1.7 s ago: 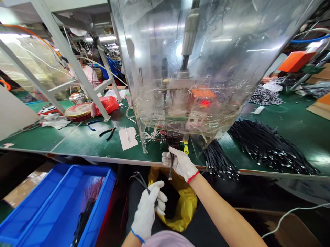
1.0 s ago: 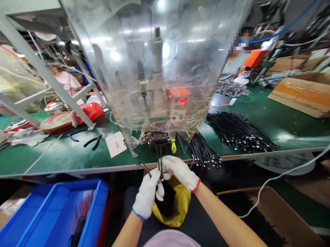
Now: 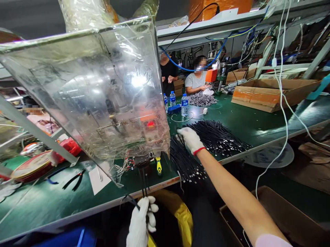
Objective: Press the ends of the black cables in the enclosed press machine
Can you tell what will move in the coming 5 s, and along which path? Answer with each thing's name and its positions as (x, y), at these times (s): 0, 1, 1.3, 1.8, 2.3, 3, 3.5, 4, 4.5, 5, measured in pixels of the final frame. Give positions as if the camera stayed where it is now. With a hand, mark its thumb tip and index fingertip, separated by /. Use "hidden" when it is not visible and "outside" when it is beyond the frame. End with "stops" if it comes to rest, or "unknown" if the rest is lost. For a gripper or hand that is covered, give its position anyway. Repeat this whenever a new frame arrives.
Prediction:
bunch of black cables with stripped red wire ends: (134, 202) (136, 202) (136, 205) (129, 211) (130, 241) (133, 232) (132, 236) (132, 243) outside outside
pair of black cables: (145, 182) (144, 182) (143, 183) (140, 189) hidden hidden hidden hidden hidden hidden
pair of black cables: (181, 141) (151, 183) (175, 209) (164, 213) (145, 187) (147, 193) (147, 191) (147, 190) (143, 184) (143, 184)
left hand: (148, 196)/(153, 200) (149, 198)/(154, 208) (150, 199)/(153, 203) (144, 205)/(150, 213) (141, 231)/(146, 229) (135, 215)/(138, 212) (134, 221)/(139, 216) (134, 226)/(139, 222) outside outside
right hand: (179, 131)/(177, 133) (148, 183)/(147, 188) (165, 192)/(165, 194) (153, 201)/(155, 191) (137, 187)/(139, 182) (138, 175)/(135, 179) (140, 173)/(140, 183) (140, 174)/(139, 182) (149, 213)/(147, 219) (154, 203)/(155, 209)

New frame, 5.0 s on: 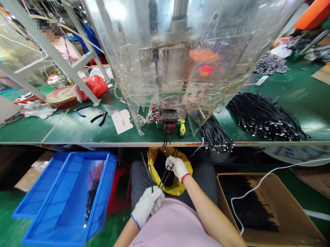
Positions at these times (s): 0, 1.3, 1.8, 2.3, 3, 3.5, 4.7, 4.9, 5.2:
bunch of black cables with stripped red wire ends: (156, 187) (155, 185) (160, 185) (159, 169) (158, 146) (154, 145) (157, 171) (152, 168) (150, 170)
pair of black cables: hidden hidden hidden hidden (225, 111) (240, 105) (170, 151) (171, 145) (169, 143)

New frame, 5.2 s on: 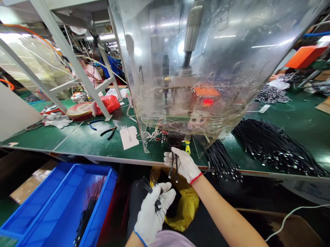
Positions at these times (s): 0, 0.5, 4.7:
bunch of black cables with stripped red wire ends: (152, 193) (153, 196) (157, 165)
left hand: (159, 186)/(163, 184) (159, 193)/(163, 194) (175, 168)/(174, 170)

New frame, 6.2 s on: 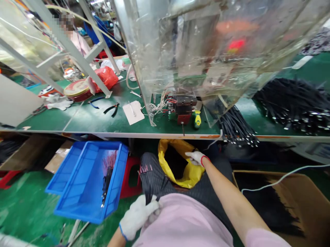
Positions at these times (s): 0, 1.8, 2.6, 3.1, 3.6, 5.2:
bunch of black cables with stripped red wire ends: (148, 190) (140, 201) (150, 192) (147, 193) (146, 194) (144, 203)
left hand: (158, 204)/(157, 211) (145, 205)/(146, 211) (156, 201)/(156, 206) (152, 202)/(153, 210) (148, 203)/(148, 209) unknown
right hand: (186, 153)/(189, 156) (172, 169)/(173, 174) (159, 172)/(158, 174) (161, 166)/(162, 170) (165, 161)/(166, 165) (167, 165)/(168, 166)

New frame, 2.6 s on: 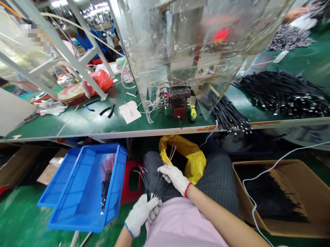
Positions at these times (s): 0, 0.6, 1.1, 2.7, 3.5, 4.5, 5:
bunch of black cables with stripped red wire ends: (152, 190) (148, 192) (147, 193) (146, 205) (150, 195) (148, 191) (148, 193)
left hand: (159, 198)/(160, 204) (155, 200)/(156, 209) (151, 202)/(151, 209) unknown
right hand: (160, 168)/(159, 171) (162, 163)/(163, 168) (165, 158)/(166, 163) (167, 162)/(168, 164) (160, 165)/(156, 167) (168, 151)/(163, 151) (172, 146)/(169, 147)

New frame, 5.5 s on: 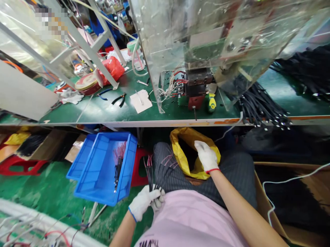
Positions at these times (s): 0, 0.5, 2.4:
left hand: (162, 192)/(163, 194) (163, 195)/(166, 194) (159, 174)/(160, 179)

